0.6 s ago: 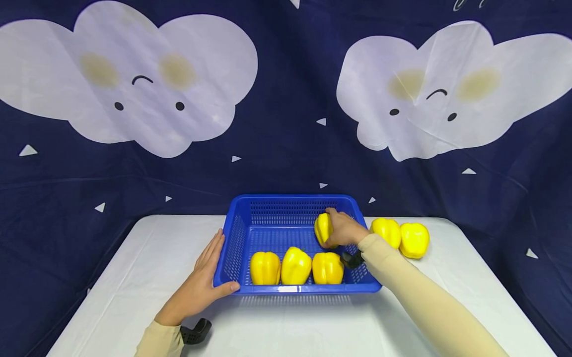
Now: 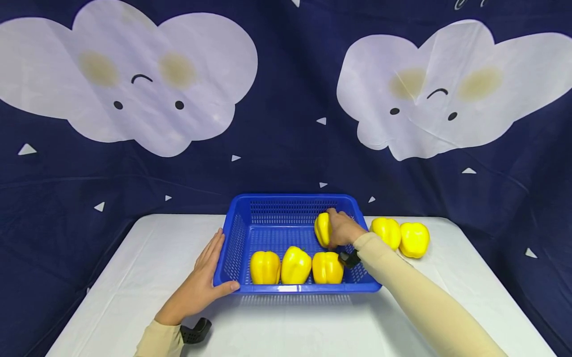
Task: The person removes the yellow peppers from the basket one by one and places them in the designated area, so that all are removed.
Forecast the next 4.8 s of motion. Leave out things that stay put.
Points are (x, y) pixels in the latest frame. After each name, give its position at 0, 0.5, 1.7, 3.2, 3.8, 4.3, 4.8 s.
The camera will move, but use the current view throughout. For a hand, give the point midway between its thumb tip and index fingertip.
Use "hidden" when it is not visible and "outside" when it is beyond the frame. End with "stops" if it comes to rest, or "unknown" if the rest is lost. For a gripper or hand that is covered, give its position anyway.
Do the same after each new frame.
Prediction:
yellow bell pepper: (325, 230) (324, 230) (320, 222) (363, 222) (385, 223) (402, 222) (417, 223)
right hand: (329, 230) (330, 231) (324, 223) (368, 222) (390, 224) (406, 224) (421, 224)

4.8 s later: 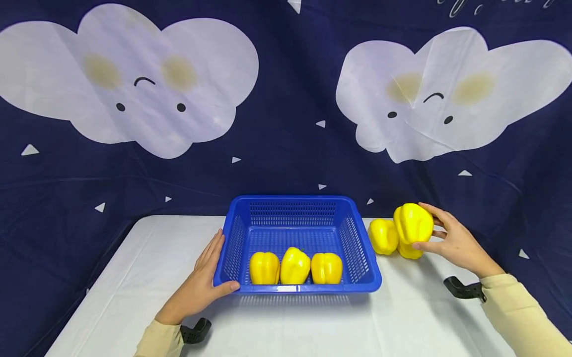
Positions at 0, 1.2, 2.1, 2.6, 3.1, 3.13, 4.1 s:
yellow bell pepper: (414, 224) (441, 227) (447, 235) (444, 238) stops
right hand: (418, 225) (445, 230) (452, 236) (449, 240) stops

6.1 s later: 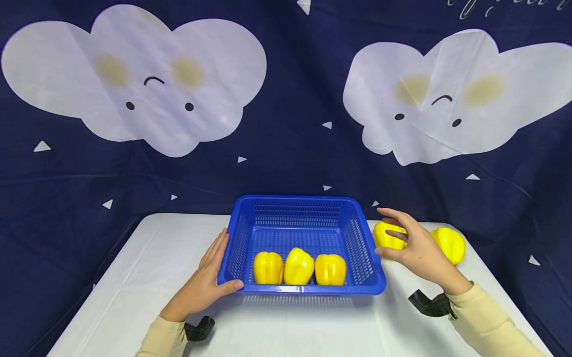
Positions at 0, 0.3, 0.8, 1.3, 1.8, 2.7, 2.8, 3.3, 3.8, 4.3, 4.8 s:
yellow bell pepper: (331, 270) (331, 270) (331, 270) (331, 270) (331, 270) (329, 270) (329, 270) (329, 268) (335, 262) (341, 257) (352, 254)
right hand: (378, 231) (363, 237) (342, 252) (330, 259) (328, 264) (326, 271) (326, 271) (326, 269) (331, 260) (341, 254) (355, 253)

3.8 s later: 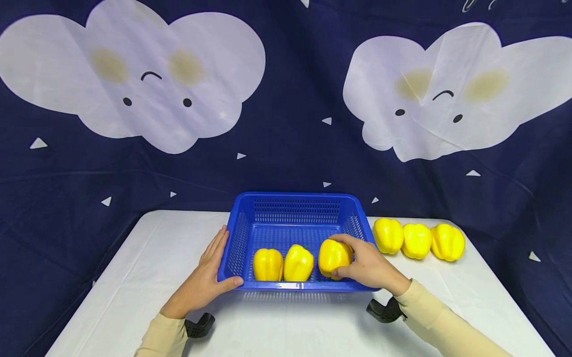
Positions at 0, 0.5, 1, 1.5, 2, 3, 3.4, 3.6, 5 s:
yellow bell pepper: (335, 259) (341, 253) (351, 251) (371, 254) (390, 261) (411, 263) (409, 265) (407, 267) (400, 273)
right hand: (331, 256) (340, 250) (355, 250) (377, 252) (399, 260) (418, 262) (416, 264) (414, 265) (404, 269)

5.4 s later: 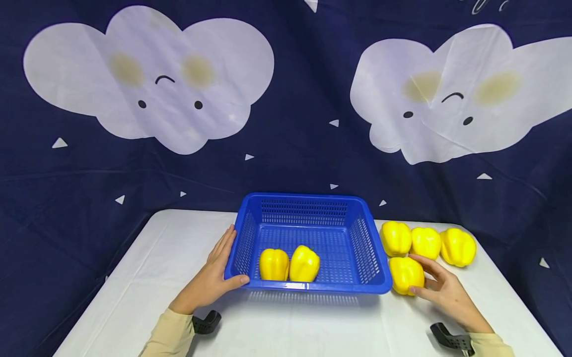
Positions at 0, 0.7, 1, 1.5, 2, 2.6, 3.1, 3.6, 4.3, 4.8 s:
right hand: (410, 272) (413, 269) (417, 265) (415, 259) (398, 247) (366, 235) (342, 228) (320, 226) (307, 245) (306, 256)

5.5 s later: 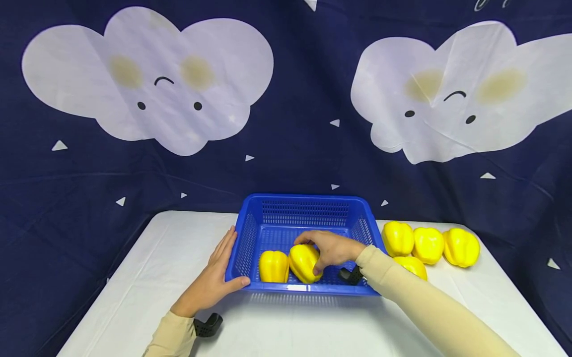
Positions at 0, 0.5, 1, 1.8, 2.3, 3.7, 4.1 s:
yellow bell pepper: (306, 264) (306, 264) (304, 264) (301, 250) (302, 244) (331, 243) (346, 246)
right hand: (305, 260) (309, 262) (308, 267) (303, 252) (306, 244) (336, 245) (352, 248)

